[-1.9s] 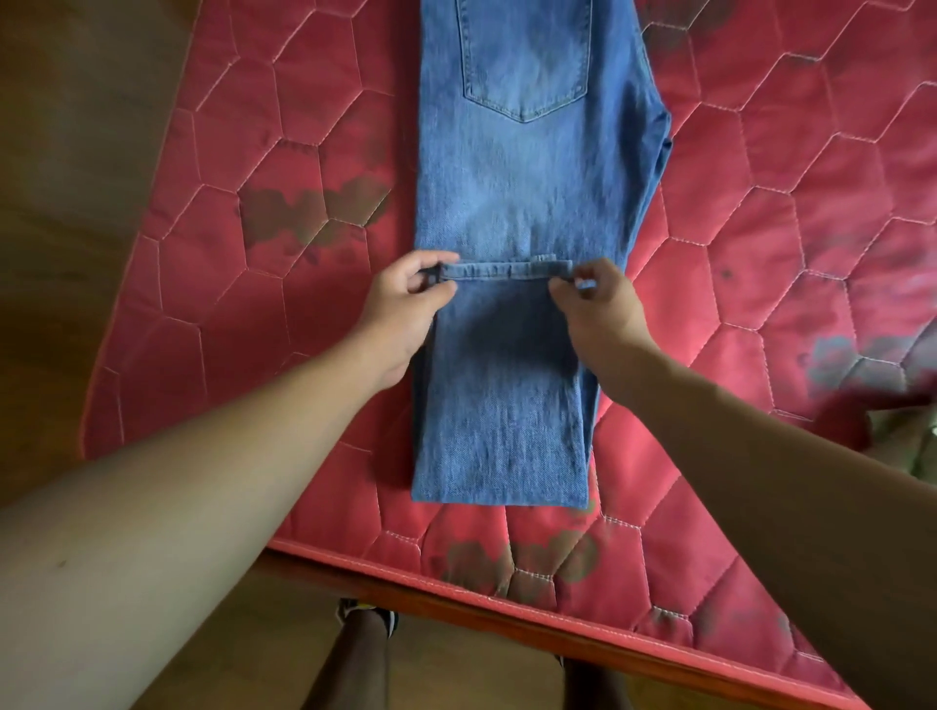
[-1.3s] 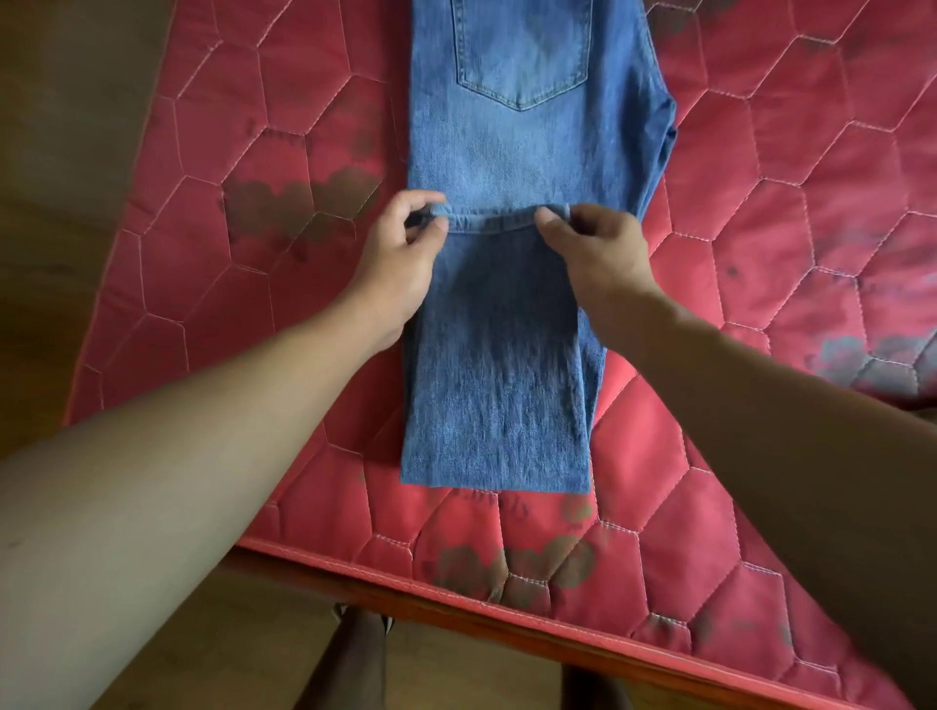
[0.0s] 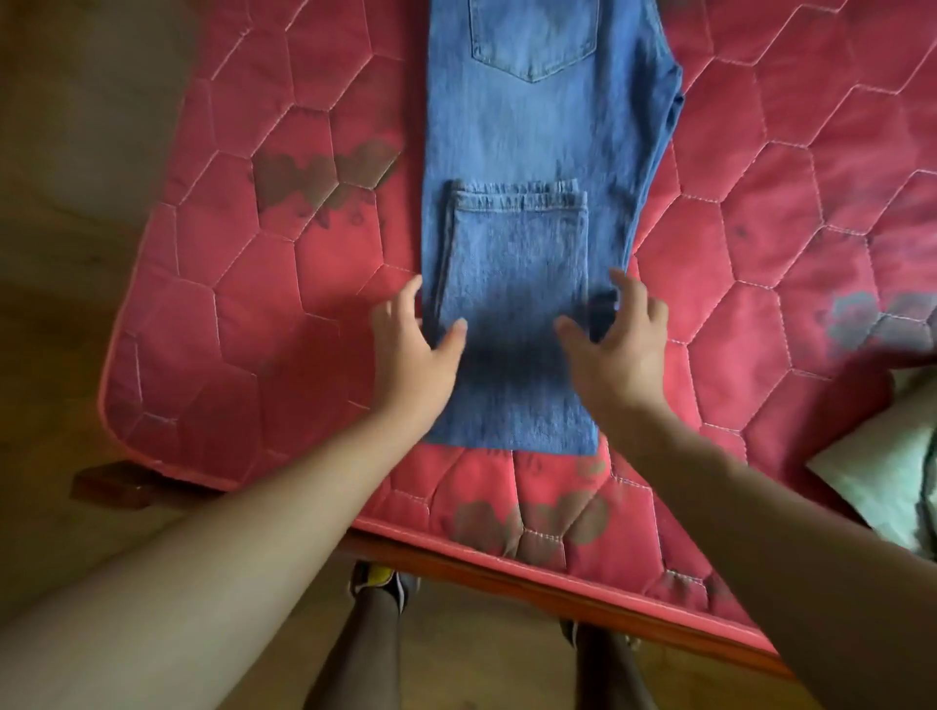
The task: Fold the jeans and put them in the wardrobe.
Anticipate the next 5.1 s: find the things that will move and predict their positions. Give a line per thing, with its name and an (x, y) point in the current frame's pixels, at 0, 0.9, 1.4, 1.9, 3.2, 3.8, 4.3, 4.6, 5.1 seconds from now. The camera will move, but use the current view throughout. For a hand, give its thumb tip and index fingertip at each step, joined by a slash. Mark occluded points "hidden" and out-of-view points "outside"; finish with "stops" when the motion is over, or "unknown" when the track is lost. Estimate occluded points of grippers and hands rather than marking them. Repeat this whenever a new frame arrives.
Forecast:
blue jeans: (527, 220) (519, 259) (518, 200) (521, 182) (520, 270) (526, 266) (522, 240) (519, 232) (519, 232)
left hand: (459, 323)/(421, 282) (478, 311)/(450, 281) (452, 83)/(446, 72) (452, 364)/(460, 354) (497, 166)/(475, 100) (472, 128)/(460, 96) (449, 42)/(440, 1) (449, 21)/outside (481, 132)/(455, 67)
right hand: (564, 324)/(606, 284) (554, 326)/(570, 314) (552, 75)/(557, 74) (557, 357)/(540, 355) (515, 155)/(550, 83) (543, 138)/(559, 98) (548, 32)/(560, 36) outside (527, 134)/(559, 69)

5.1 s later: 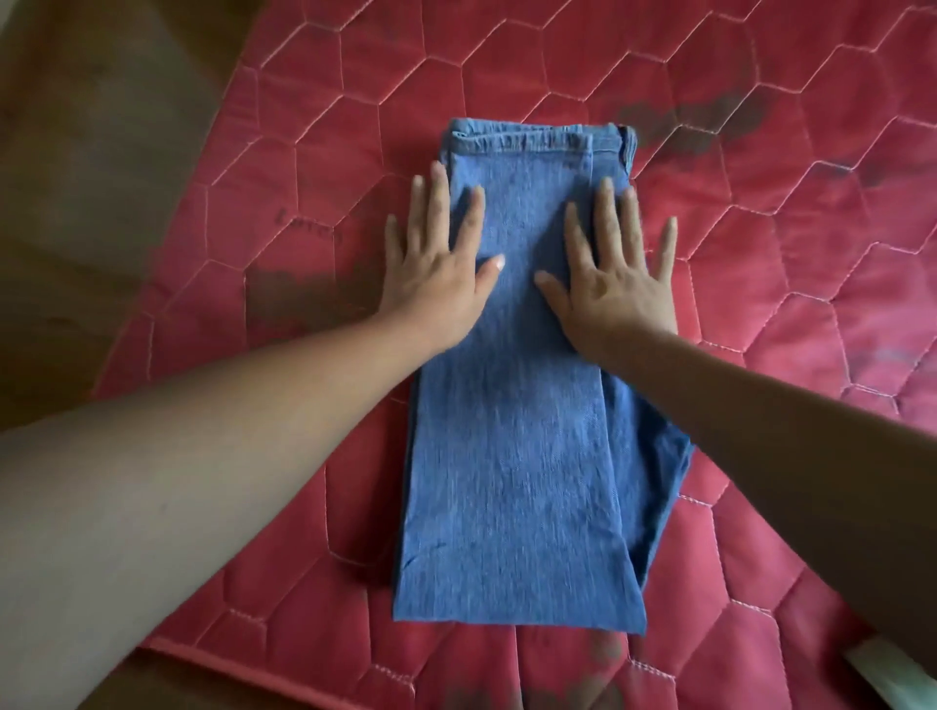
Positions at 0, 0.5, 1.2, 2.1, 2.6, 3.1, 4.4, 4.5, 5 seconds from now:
blue jeans: (527, 373) (527, 373) (527, 373) (553, 319) (549, 320) (547, 320) (531, 394) (518, 458) (525, 530)
left hand: (495, 262)/(471, 195) (473, 480)/(455, 409) (359, 579)/(443, 533) (452, 364)/(469, 333) (457, 283)/(463, 253) (511, 260)/(495, 178) (504, 318)/(496, 265) (496, 371)/(481, 339) (465, 431)/(499, 382)
right hand: (543, 270)/(578, 206) (545, 500)/(571, 422) (676, 648)/(591, 564) (648, 388)/(613, 366) (643, 341)/(624, 300) (585, 291)/(607, 229) (565, 330)/(597, 266) (571, 394)/(601, 329) (601, 480)/(622, 431)

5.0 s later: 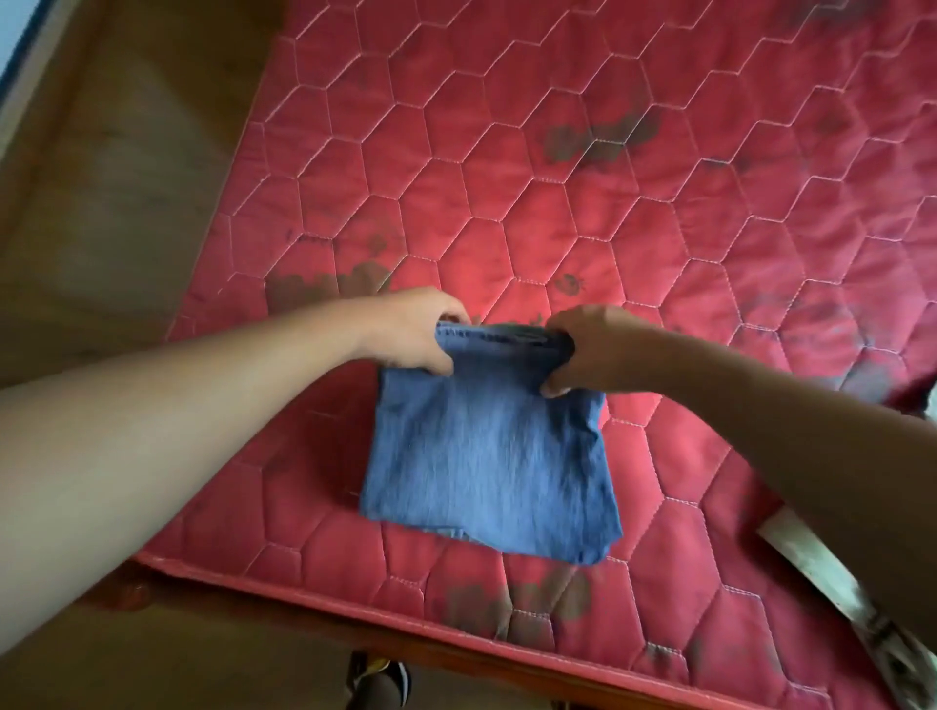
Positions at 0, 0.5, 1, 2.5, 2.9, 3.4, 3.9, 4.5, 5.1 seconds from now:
blue jeans: (493, 442) (522, 258) (513, 264) (427, 213) hidden hidden hidden hidden hidden
left hand: (443, 373)/(466, 338) (454, 361)/(477, 303) (482, 297)/(480, 257) (219, 135)/(291, 148) unknown
right hand: (544, 398)/(558, 363) (574, 353)/(566, 312) (519, 306)/(542, 260) (643, 146)/(600, 48) unknown

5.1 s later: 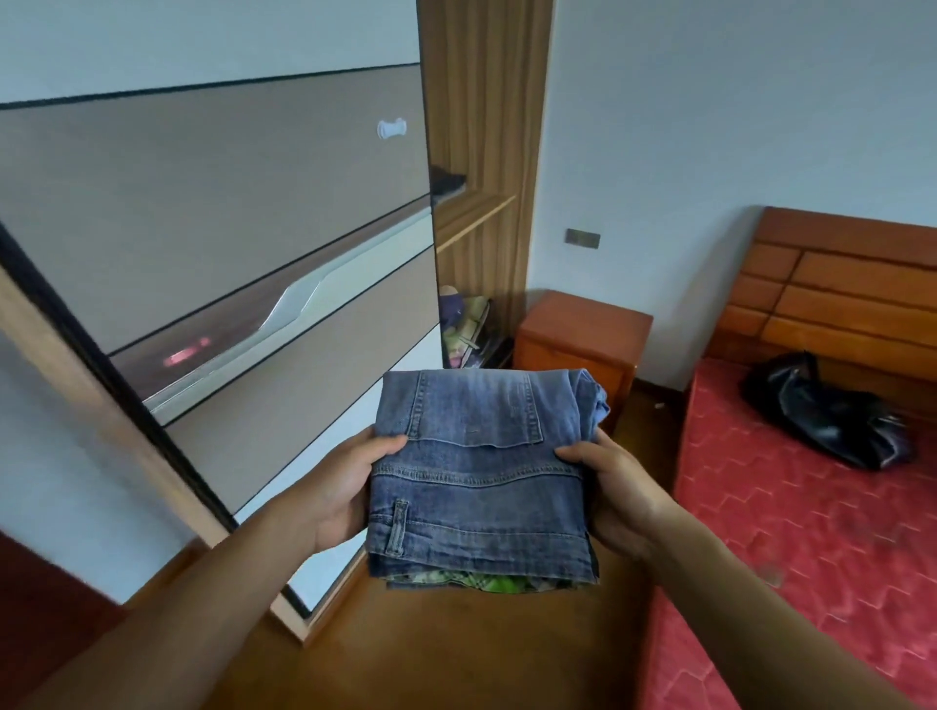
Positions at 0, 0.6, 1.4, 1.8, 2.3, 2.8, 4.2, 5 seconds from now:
blue jeans: (486, 476) (548, 293) (552, 205) (518, 192) (487, 174) (454, 162) (430, 180) (430, 180)
left hand: (408, 440)/(421, 430) (507, 274)/(514, 273) (522, 207)/(522, 206) (495, 198)/(496, 195) (471, 180)/(471, 179) (441, 168)/(434, 161) (429, 184)/(411, 180) (434, 180)/(421, 184)
right hand: (553, 455)/(543, 420) (588, 281)/(584, 270) (571, 194)/(562, 191) (529, 184)/(520, 182) (498, 171)/(490, 166) (461, 159)/(458, 151) (432, 179)/(428, 172) (449, 167)/(441, 170)

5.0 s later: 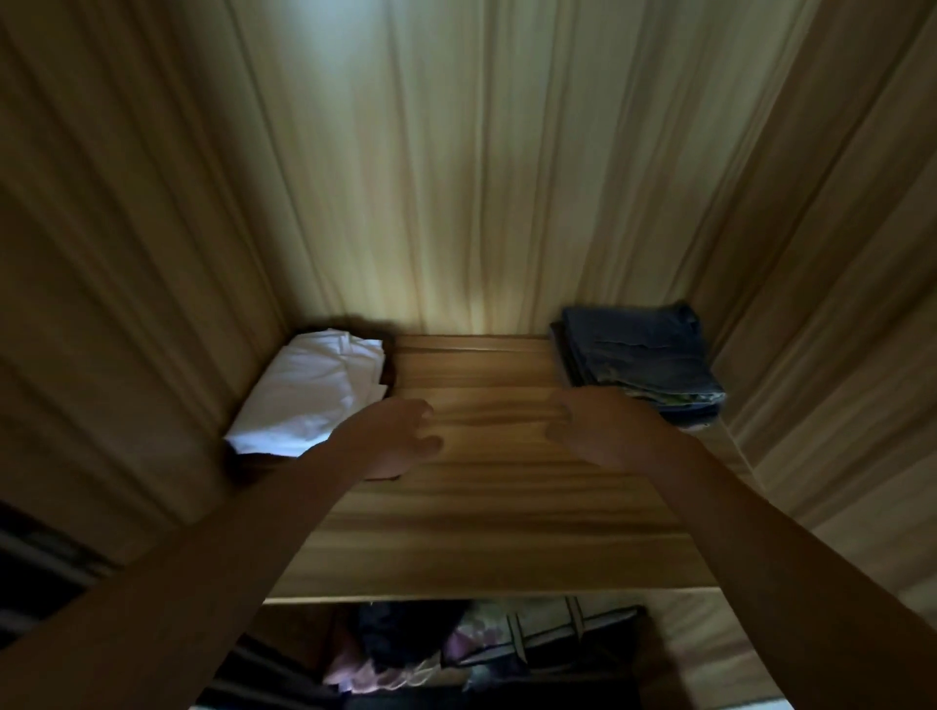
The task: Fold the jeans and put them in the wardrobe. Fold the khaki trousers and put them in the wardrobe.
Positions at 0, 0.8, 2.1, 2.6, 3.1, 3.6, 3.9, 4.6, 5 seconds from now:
left hand: (442, 440)/(430, 414) outside unknown
right hand: (541, 423)/(547, 401) outside unknown

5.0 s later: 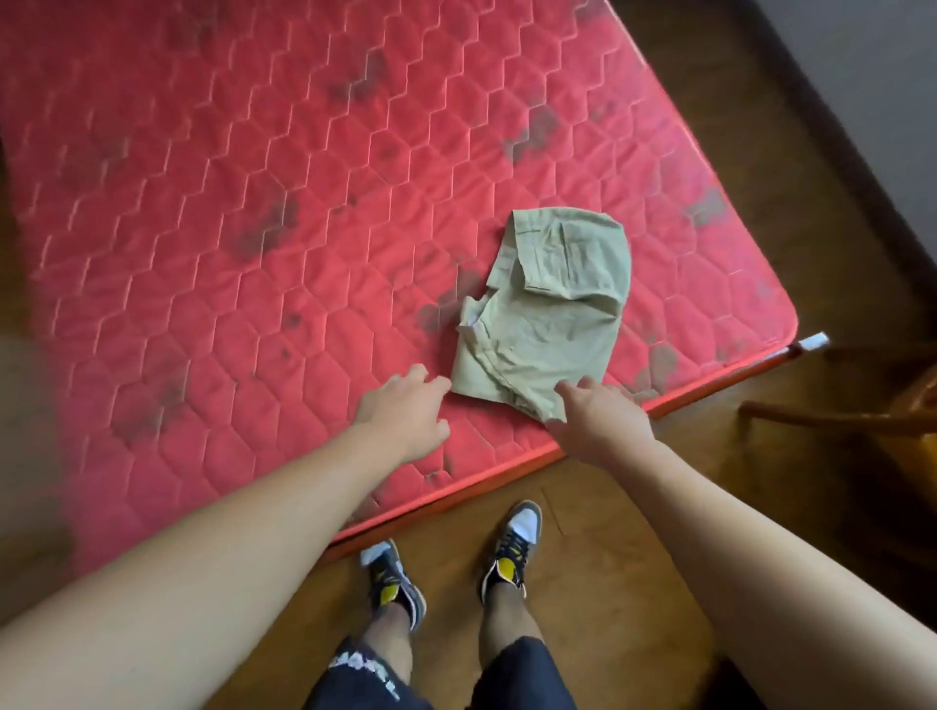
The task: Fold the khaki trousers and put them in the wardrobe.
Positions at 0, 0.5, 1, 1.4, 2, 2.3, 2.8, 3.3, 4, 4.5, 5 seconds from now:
khaki trousers: (545, 310) (549, 309) (533, 326) (522, 329) (525, 331) (458, 330) (177, 318) outside hidden hidden hidden
left hand: (444, 419)/(442, 388) (492, 341)/(482, 332) (450, 392)/(433, 395) (419, 317)/(446, 282) (460, 294)/(468, 297) (330, 345)/(327, 338) outside unknown
right hand: (551, 417)/(562, 396) (547, 325)/(540, 305) (491, 322)/(487, 308) (433, 403)/(465, 382) (468, 397)/(460, 382) (457, 397)/(432, 378) (219, 153)/(161, 109) unknown

